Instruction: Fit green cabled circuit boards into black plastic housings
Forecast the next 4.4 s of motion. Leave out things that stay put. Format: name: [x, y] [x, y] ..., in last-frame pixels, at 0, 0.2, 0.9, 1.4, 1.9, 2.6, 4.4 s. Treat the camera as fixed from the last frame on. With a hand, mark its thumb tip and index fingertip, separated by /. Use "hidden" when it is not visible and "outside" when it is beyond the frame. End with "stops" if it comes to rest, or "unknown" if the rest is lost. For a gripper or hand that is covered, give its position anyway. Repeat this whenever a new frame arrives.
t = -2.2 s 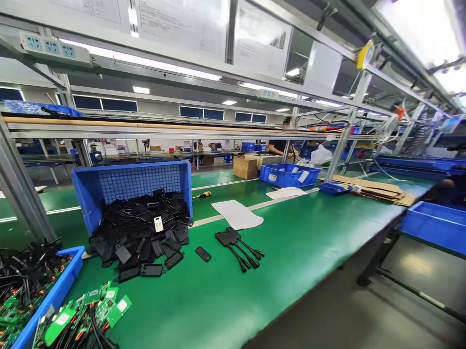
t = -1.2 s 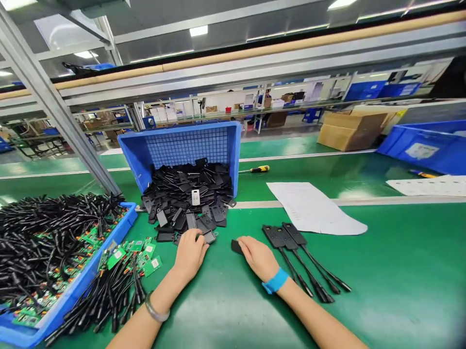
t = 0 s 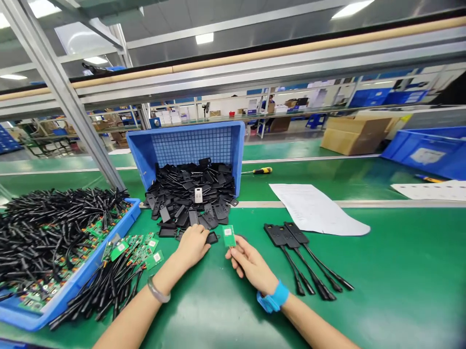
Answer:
green cabled circuit board: [229, 236] [222, 240] [217, 245] [214, 245] [214, 249] [211, 248] [220, 255]
black plastic housing shell: [210, 238] [209, 242] [210, 246] [211, 247] [212, 251] [211, 251] [218, 255]
left hand: [207, 245]/[209, 234] [215, 248]/[214, 235] [219, 247]/[216, 237] [220, 250]/[215, 236] [214, 240]/[212, 240] [214, 241]/[210, 240] unknown
right hand: [229, 248]/[225, 239] [232, 251]/[222, 237] [228, 249]/[223, 243] [227, 252]/[222, 247] [225, 260]/[225, 255] [221, 258]/[226, 269] [217, 256]/[221, 251]

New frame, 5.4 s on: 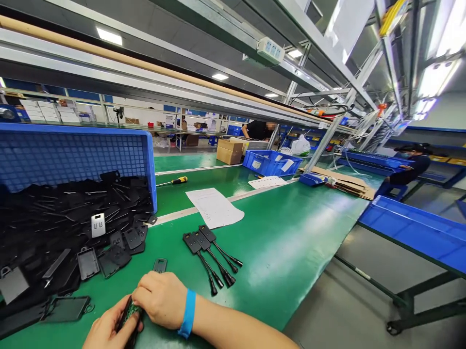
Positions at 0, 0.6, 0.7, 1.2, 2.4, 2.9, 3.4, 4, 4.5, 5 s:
black plastic housing lid: [159, 266] [159, 266] [159, 266] [156, 275] [133, 301] [132, 303] [162, 268] [181, 246] stops
green cabled circuit board: [133, 314] [123, 308] [123, 308] [116, 300] hidden hidden hidden hidden hidden hidden
black plastic housing shell: [128, 316] [127, 312] [128, 312] [123, 301] [136, 303] [132, 305] [161, 271] [181, 248] stops
right hand: [131, 304]/[137, 298] [171, 221]/[174, 223] [172, 220]/[175, 222] [151, 278]/[162, 259] [134, 281]/[134, 277] [131, 278]/[131, 285] [165, 266]/[160, 244] outside unknown

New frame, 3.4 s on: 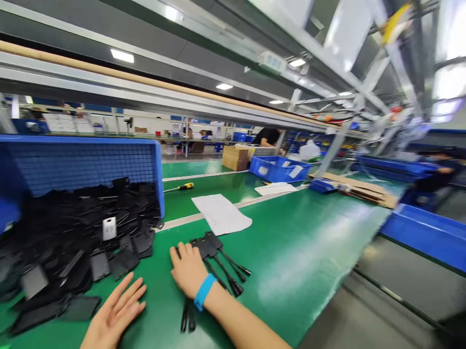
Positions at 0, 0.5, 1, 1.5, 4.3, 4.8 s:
black plastic housing lid: [170, 272] [189, 251] stops
black plastic housing shell: [169, 276] [189, 253] stops
green cabled circuit board: hidden hidden hidden hidden [138, 279] [126, 292]
left hand: [137, 293]/[132, 272] [87, 287]/[114, 276] [83, 288]/[109, 280] [88, 296]/[115, 283] unknown
right hand: [173, 270]/[168, 248] outside unknown

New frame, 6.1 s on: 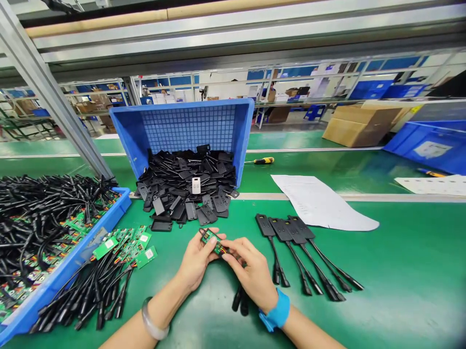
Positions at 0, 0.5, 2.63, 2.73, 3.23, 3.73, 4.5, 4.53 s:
green cabled circuit board: [213, 241] [212, 243] [220, 256] [216, 249] [215, 253] [216, 254] [215, 247] [215, 247]
black plastic housing shell: [210, 243] [211, 245] [217, 256] [213, 250] [213, 255] [213, 255] [215, 249] [215, 249]
left hand: [218, 237]/[217, 231] [216, 236]/[213, 231] [234, 262]/[221, 264] [233, 257]/[222, 262] [224, 257]/[223, 258] [224, 258]/[222, 262] [224, 246]/[221, 248] [224, 247]/[221, 249]
right hand: [226, 253]/[221, 245] [220, 255]/[227, 268] [220, 251]/[223, 249] [219, 251]/[223, 249] [218, 247]/[221, 247] [218, 250]/[222, 250] [224, 232]/[224, 232] [221, 236]/[221, 234]

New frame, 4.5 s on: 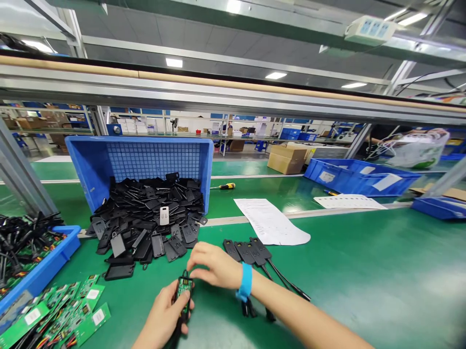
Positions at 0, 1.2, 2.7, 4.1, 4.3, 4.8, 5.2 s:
green cabled circuit board: [184, 288] [179, 281] [177, 274] hidden hidden hidden hidden
black plastic housing shell: [184, 291] [179, 284] [176, 278] [187, 277] [194, 273] [214, 262] [226, 256]
black plastic housing lid: hidden hidden [183, 244] [188, 274] [196, 270] [215, 260] [226, 254]
left hand: [193, 286]/[191, 289] [193, 289]/[189, 272] [191, 287]/[185, 271] [205, 308]/[185, 263] [206, 310]/[189, 263] [203, 303]/[194, 265] [200, 301]/[195, 265]
right hand: [190, 273]/[189, 270] [222, 224]/[223, 227] [189, 244]/[189, 243] [186, 288]/[184, 255] [203, 265]/[197, 245] [215, 258]/[217, 242] [217, 264]/[240, 235]

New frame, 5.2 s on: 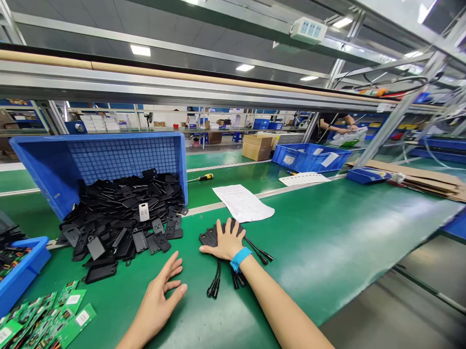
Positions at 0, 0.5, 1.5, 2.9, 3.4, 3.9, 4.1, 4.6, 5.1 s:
black plastic housing shell: [206, 239] [245, 243] hidden [275, 237] stops
black plastic housing lid: [206, 238] [245, 241] hidden [274, 236] stops
green cabled circuit board: hidden hidden hidden [184, 249] [178, 247] [169, 259] [172, 262] [166, 264] [164, 270]
bunch of assembled black cabled housings: [228, 236] [268, 240] [296, 229] stops
white printed paper sheet: [242, 203] [242, 203] [230, 187] stops
left hand: [183, 281]/[177, 253] [184, 282]/[180, 256] [182, 302]/[185, 268] [132, 252]/[149, 230] unknown
right hand: [198, 248]/[218, 220] [240, 250]/[255, 226] [235, 198]/[242, 193] [185, 250]/[186, 259] [179, 254]/[183, 257] [181, 266]/[177, 256] [180, 266]/[178, 259] [180, 270]/[172, 265] [181, 273]/[171, 268]

